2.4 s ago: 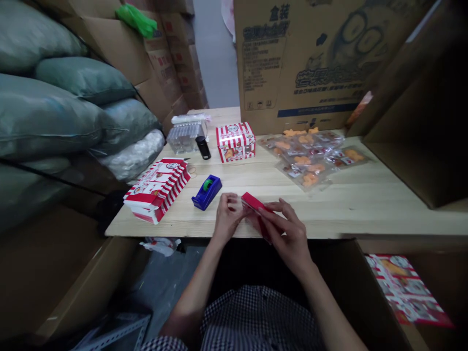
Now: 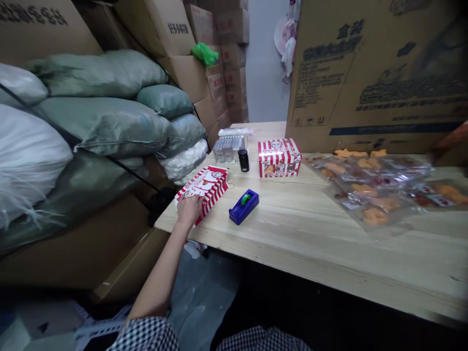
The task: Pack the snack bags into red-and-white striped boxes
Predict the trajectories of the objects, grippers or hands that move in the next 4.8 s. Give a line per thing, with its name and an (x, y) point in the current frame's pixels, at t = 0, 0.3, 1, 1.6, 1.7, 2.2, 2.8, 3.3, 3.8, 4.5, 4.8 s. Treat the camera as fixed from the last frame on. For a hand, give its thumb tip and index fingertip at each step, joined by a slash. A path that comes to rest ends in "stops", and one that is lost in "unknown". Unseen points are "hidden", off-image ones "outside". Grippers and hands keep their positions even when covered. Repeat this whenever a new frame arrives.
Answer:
red-and-white striped box: (203, 186) (226, 180) (321, 320) (322, 309) (319, 306) (312, 304) (322, 283) (330, 288) (334, 310) (327, 314) (321, 325)
left hand: (202, 196)/(200, 200) (202, 208)/(207, 207) (302, 284)/(298, 273) (311, 306)/(326, 306) (316, 301)/(324, 300) (326, 301)/(321, 298) (318, 301)/(299, 260) (321, 295)/(317, 282) (340, 337)/(331, 291) (297, 287)/(298, 265) (291, 277)/(289, 253)

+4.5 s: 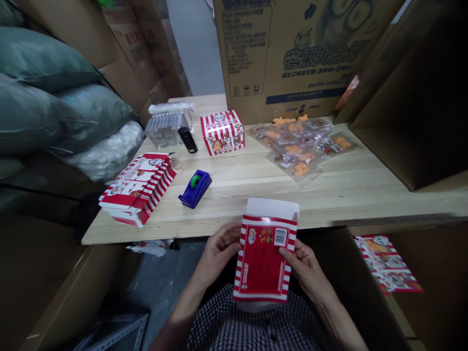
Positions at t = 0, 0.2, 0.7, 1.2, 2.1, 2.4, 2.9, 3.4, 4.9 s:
red-and-white striped box: (265, 256) (262, 268) (259, 247) (258, 247) (263, 277) (264, 281) (266, 287) (266, 285) (267, 289)
left hand: (244, 246)/(245, 228) (238, 241)/(236, 221) (243, 231)/(244, 232) (241, 233)/(243, 238) (246, 227)/(250, 222) (247, 233)/(254, 228) (250, 245)/(262, 238) (253, 242)/(263, 238) (249, 257)/(258, 240)
right hand: (280, 250)/(274, 240) (278, 259)/(270, 248) (279, 249)/(274, 228) (276, 236)/(276, 229) (278, 228)/(273, 223) (278, 232)/(275, 229) (282, 246)/(279, 245) (279, 244)/(271, 236) (286, 249)/(276, 245)

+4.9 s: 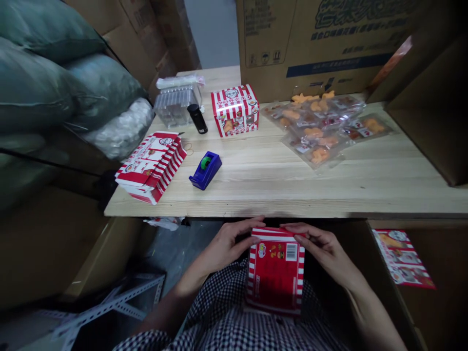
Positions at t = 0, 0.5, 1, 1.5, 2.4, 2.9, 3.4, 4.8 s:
red-and-white striped box: (276, 272) (273, 271) (287, 245) (276, 247) (279, 195) (288, 216) (262, 207) (243, 200)
clear snack bag: (317, 150) (317, 150) (317, 150) (317, 150) (317, 150) (317, 150) (317, 150) (279, 176)
left hand: (259, 241)/(269, 225) (254, 231)/(263, 223) (198, 174)/(195, 180) (193, 184)/(193, 187) (271, 191)/(251, 167) (274, 204)/(270, 179) (255, 191)/(256, 177) (264, 172)/(266, 171)
right hand: (298, 236)/(287, 231) (284, 232)/(276, 226) (306, 220)/(303, 213) (300, 219)/(298, 211) (287, 212)/(282, 203) (303, 212)/(299, 208) (296, 184)/(292, 179) (332, 144)/(328, 134)

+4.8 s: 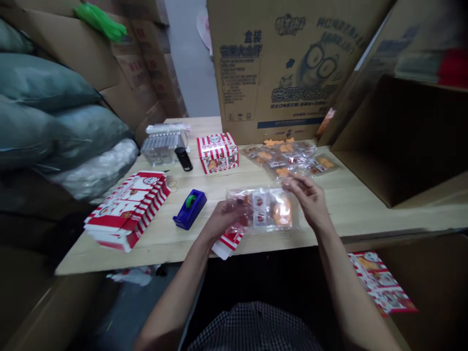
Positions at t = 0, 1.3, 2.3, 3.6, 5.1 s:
red-and-white striped box: (230, 237) (240, 247) (244, 242) (243, 224) (251, 237)
clear snack bag: (261, 210) (184, 250) (197, 256) (244, 203) (251, 221)
left hand: (247, 208)/(248, 206) (172, 250)/(169, 243) (186, 257)/(194, 245) (240, 224)/(241, 207) (234, 218)/(239, 221)
right hand: (295, 183)/(291, 175) (244, 269)/(222, 235) (242, 266)/(226, 227) (237, 234)/(277, 204) (276, 216)/(264, 211)

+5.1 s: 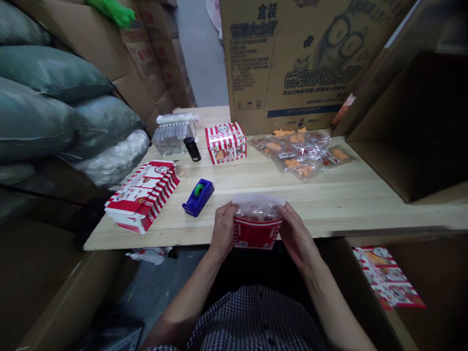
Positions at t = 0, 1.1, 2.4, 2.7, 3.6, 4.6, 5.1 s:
red-and-white striped box: (257, 225) (263, 293) (263, 294) (263, 295) (265, 297) (267, 293) (267, 283)
left hand: (240, 207)/(246, 210) (249, 254)/(257, 246) (256, 249)/(260, 246) (256, 250)/(261, 249) (252, 259)/(260, 252) (195, 203)/(190, 201) (187, 203)/(189, 208)
right hand: (283, 206)/(271, 201) (286, 253)/(273, 248) (271, 250)/(268, 249) (271, 251)/(267, 249) (280, 263)/(269, 252) (278, 261)/(270, 252) (282, 261)/(274, 251)

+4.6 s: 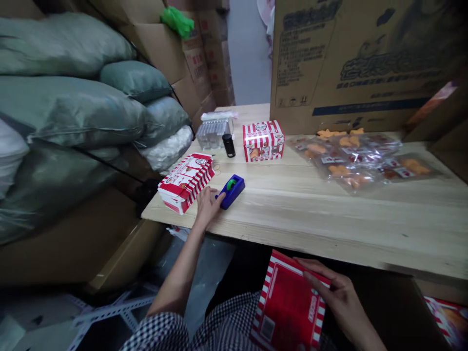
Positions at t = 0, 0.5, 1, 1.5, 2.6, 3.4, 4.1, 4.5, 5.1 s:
red-and-white striped box: (291, 304) (293, 294) (292, 259) (292, 218) (395, 265) hidden hidden hidden outside
red-and-white striped box: (186, 175) (186, 175) (186, 175) (186, 175) (186, 175) (186, 175) (186, 173) (182, 164) (294, 262)
left hand: (227, 196)/(222, 193) (220, 195)/(221, 199) (219, 205)/(218, 208) (293, 218)/(280, 192) (370, 319)/outside unknown

